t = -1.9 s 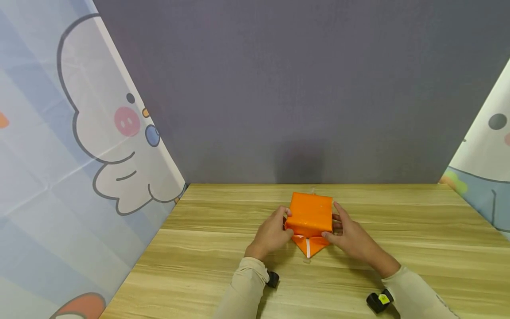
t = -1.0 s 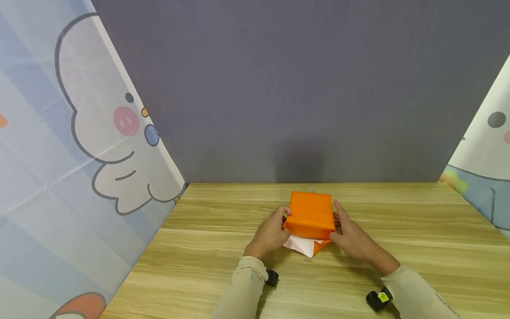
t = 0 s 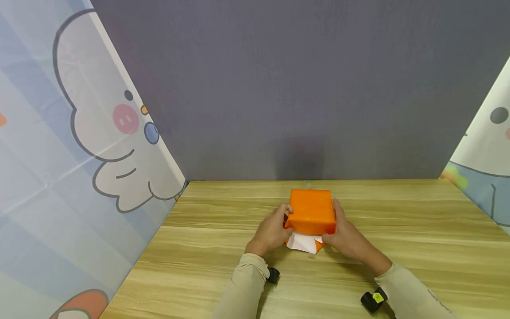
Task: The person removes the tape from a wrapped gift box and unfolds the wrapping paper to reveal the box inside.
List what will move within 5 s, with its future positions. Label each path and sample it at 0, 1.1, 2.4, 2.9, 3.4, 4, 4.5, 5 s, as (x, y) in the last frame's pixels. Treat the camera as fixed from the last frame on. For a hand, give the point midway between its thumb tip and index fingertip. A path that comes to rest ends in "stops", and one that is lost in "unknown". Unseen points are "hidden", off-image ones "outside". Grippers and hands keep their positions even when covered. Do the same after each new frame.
orange and white wrapping paper: (311, 219) (312, 220) (309, 217) (300, 215) (295, 218) (294, 219) (291, 223) (290, 223)
left hand: (293, 225) (298, 226) (285, 211) (263, 202) (253, 199) (248, 217) (256, 239) (291, 227)

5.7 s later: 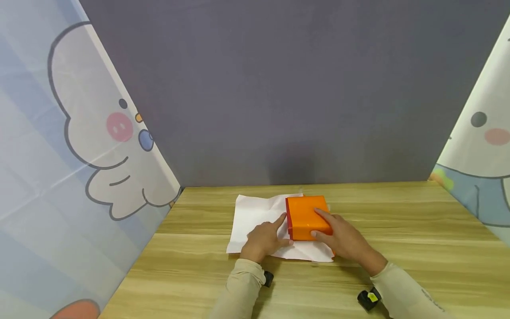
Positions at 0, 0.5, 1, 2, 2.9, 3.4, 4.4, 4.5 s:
right hand: (315, 225) (317, 225) (317, 224) (320, 222) (331, 211) (336, 206) (343, 205) (343, 204)

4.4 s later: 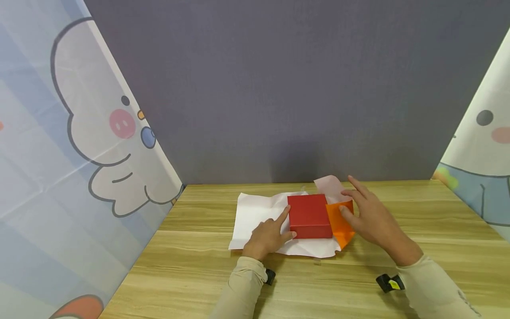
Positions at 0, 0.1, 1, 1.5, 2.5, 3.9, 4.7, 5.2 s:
orange and white wrapping paper: (291, 225) (291, 225) (293, 221) (300, 220) (308, 224) (318, 228) stops
left hand: (294, 223) (294, 223) (293, 224) (292, 225) (291, 229) (269, 238) (252, 232) (253, 233)
right hand: (346, 204) (346, 203) (352, 205) (356, 205) (371, 219) (370, 233) (371, 237) (372, 236)

